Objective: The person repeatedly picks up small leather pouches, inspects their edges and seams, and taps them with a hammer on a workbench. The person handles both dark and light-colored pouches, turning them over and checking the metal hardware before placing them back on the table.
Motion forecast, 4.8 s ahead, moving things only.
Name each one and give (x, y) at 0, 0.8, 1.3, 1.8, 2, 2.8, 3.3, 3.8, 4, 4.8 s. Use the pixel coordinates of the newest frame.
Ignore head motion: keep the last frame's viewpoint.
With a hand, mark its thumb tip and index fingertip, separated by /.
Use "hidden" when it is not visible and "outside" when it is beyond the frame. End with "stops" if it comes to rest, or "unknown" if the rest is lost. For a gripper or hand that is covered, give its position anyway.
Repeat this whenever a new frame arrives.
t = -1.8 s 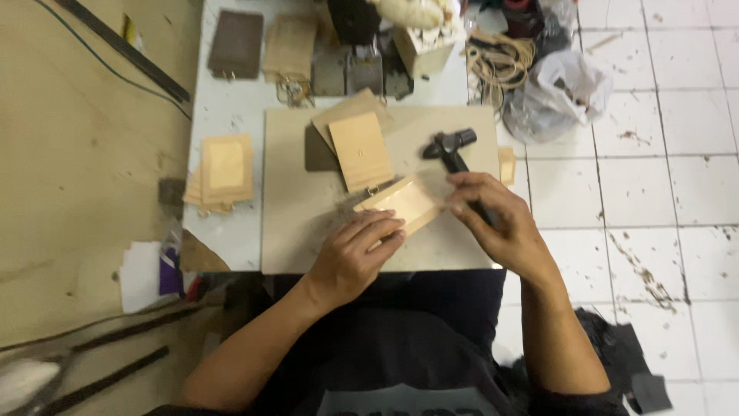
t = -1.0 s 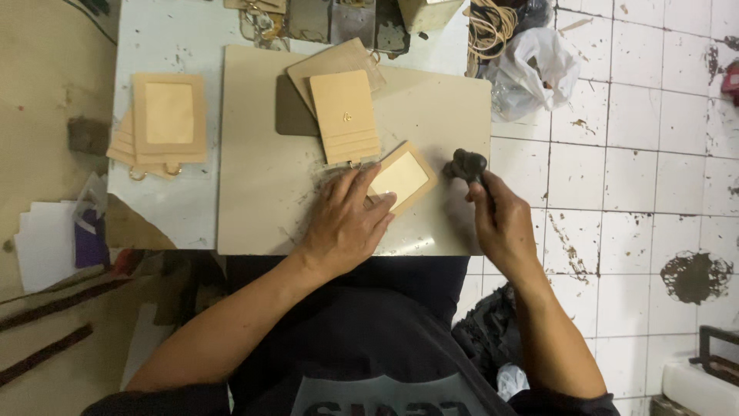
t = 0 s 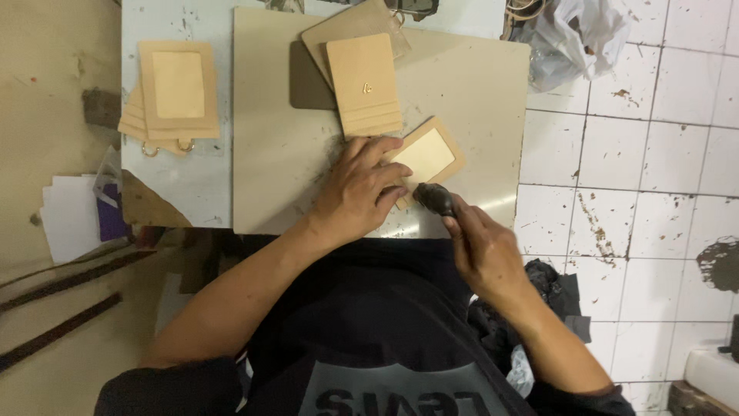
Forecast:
black ball-peen hammer: (453, 217) (513, 146) (496, 185) (489, 139) (466, 136) (411, 174) (425, 163) (461, 137) (479, 135) (507, 191)
tan leather pouch with window: (424, 159) (421, 161) (420, 161) (419, 162) (419, 164) (428, 158) (423, 155) (421, 160) (438, 154) (434, 157)
left hand: (402, 191)/(407, 174) (430, 198)/(434, 174) (426, 201)/(437, 174) (437, 210)/(440, 174) (447, 231)/(439, 175) (454, 253)/(437, 192) (449, 252)/(437, 185) (441, 202)/(442, 175) (441, 197)/(435, 180) (441, 190)/(442, 171)
right hand: (448, 219)/(443, 199) (517, 146)/(504, 128) (495, 185)/(488, 170) (490, 137)/(483, 122) (462, 130)/(460, 116) (401, 175)/(401, 147) (418, 169)/(414, 139) (454, 131)/(455, 115) (478, 131)/(474, 117) (505, 193)/(501, 177)

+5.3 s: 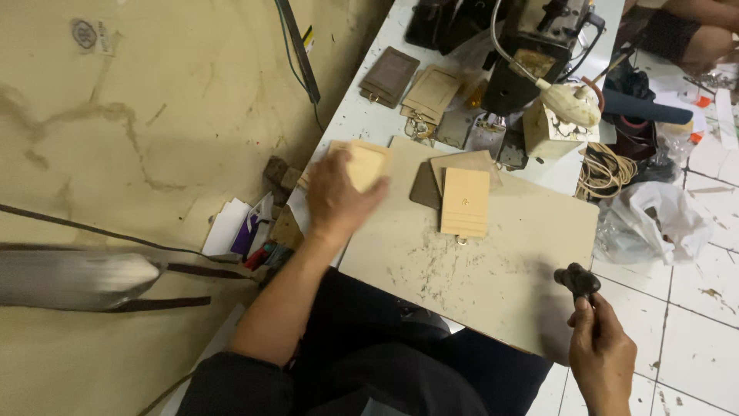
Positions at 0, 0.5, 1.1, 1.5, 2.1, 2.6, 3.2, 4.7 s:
black ball-peen hammer: (587, 303) (569, 295) (564, 291) (560, 284) (553, 284) (551, 284) (552, 283) (563, 274)
tan leather pouch with window: (359, 168) (343, 161) (342, 165) (347, 153) (354, 164) (344, 154) (348, 150) (342, 149)
tan leather pouch with gold emblem: (465, 202) (465, 202) (465, 202) (465, 202) (465, 202) (465, 202) (465, 202) (475, 217)
stack of tan leather pouches: (335, 170) (340, 169) (338, 173) (343, 163) (348, 179) (343, 173) (344, 175) (335, 166)
left hand: (387, 179)/(351, 155) (359, 183)/(336, 144) (352, 187)/(334, 145) (362, 175)/(334, 130) (317, 161)/(370, 145) (331, 180)/(353, 126) (361, 167)/(335, 116) (465, 220)/(467, 184)
right hand: (584, 305)/(582, 295) (561, 296)/(564, 283) (557, 292)/(558, 279) (547, 276)/(559, 263) (535, 275)/(555, 265) (535, 274)/(556, 265) (537, 273)/(557, 264) (545, 259)/(569, 246)

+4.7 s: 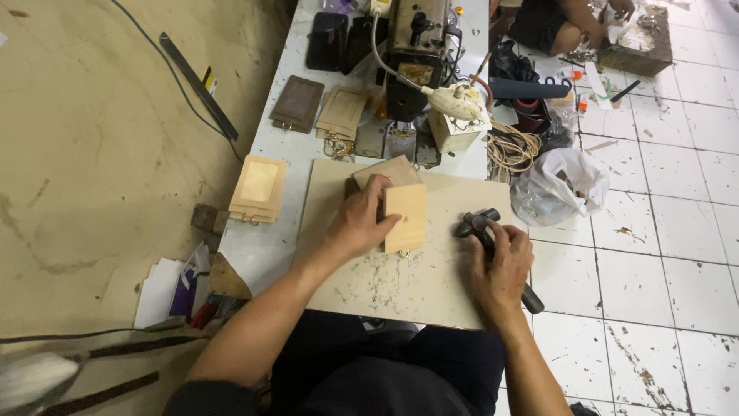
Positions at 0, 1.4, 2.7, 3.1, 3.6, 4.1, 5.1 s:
black ball-peen hammer: (492, 248) (512, 228) stops
tan leather pouch with gold emblem: (404, 217) (451, 295) (440, 271) (431, 266) (429, 256) (428, 251) (438, 269)
left hand: (395, 223)/(388, 189) (429, 274)/(431, 241) (441, 293)/(437, 241) (434, 276)/(429, 260) (429, 274)/(429, 250) (422, 270)/(428, 250) (435, 266)/(437, 252)
right hand: (473, 240)/(489, 223) (456, 250)/(457, 234) (430, 307)/(464, 231) (410, 304)/(447, 235) (419, 283)/(434, 258) (427, 272)/(429, 262) (453, 283)/(490, 235)

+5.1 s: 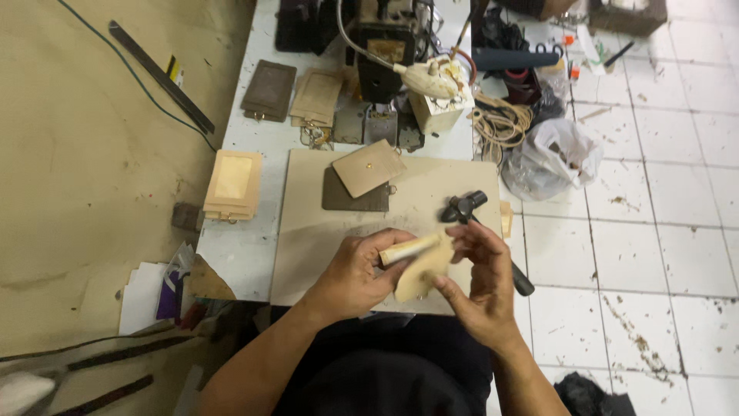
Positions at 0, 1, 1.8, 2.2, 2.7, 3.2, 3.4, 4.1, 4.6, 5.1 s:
tan leather pouch with gold emblem: (420, 263) (445, 272) (445, 272) (441, 273) (441, 275) (435, 271) (431, 258) (427, 266) (427, 267) (428, 273)
left hand: (416, 262)/(418, 246) (408, 247)/(407, 224) (416, 242)/(418, 223) (415, 240)/(419, 224) (416, 243)/(417, 228) (409, 240)/(410, 227) (397, 229)/(399, 216) (390, 227)/(394, 214) (391, 230)/(394, 216) (391, 237)/(396, 221)
right hand: (435, 278)/(472, 225) (455, 253)/(465, 249) (449, 248)/(460, 250) (446, 248)/(458, 248) (447, 251)/(458, 260) (456, 250)/(453, 245) (465, 254)/(465, 238) (467, 254)/(472, 219) (473, 249)/(468, 229) (476, 253)/(468, 240)

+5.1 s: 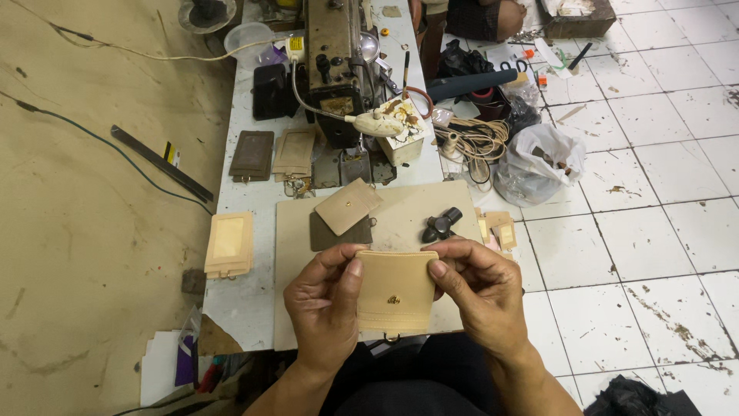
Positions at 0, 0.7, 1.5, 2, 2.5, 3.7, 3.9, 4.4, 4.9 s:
tan leather pouch with gold emblem: (395, 291) (397, 292) (399, 289) (405, 305) (405, 312) (393, 323) (409, 287) (413, 283) (421, 278)
left hand: (356, 265)/(359, 250) (362, 273)/(361, 256) (378, 280)/(383, 268) (394, 284)/(398, 269) (406, 286)/(406, 268) (397, 268)/(395, 287) (401, 287)/(388, 248) (399, 296)/(393, 276) (382, 289)/(382, 273)
right hand: (433, 265)/(426, 255) (439, 266)/(433, 257) (431, 277)/(424, 267) (414, 287)/(407, 275) (420, 283)/(404, 276) (418, 281)/(422, 304) (451, 252)/(444, 270) (452, 248)/(442, 250) (460, 229)/(448, 226)

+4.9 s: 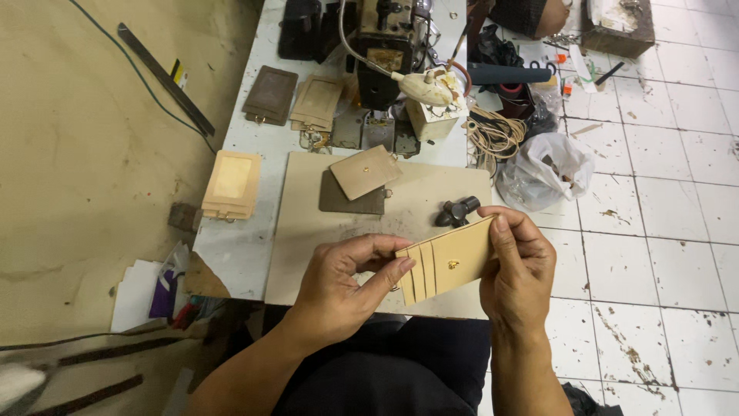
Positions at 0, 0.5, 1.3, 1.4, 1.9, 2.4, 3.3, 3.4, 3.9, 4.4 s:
tan leather pouch with gold emblem: (449, 261) (443, 261) (445, 279) (445, 281) (443, 293) (437, 272) (432, 258) (433, 259) (442, 266) (453, 274)
left hand: (409, 264)/(412, 248) (402, 265)/(410, 247) (458, 261)/(452, 253) (455, 257)/(450, 255) (451, 252)/(444, 267) (453, 251)/(457, 221) (406, 208)/(411, 209) (406, 212)/(409, 210) (424, 230)/(428, 225) (438, 243)/(442, 237)
right hand: (498, 219)/(484, 213) (495, 222)/(480, 223) (476, 233)/(468, 252) (472, 233)/(465, 252) (452, 239)/(449, 259) (446, 262)/(449, 260) (471, 282)/(464, 270) (472, 280)/(466, 274) (468, 277)/(459, 274) (466, 276)/(461, 278)

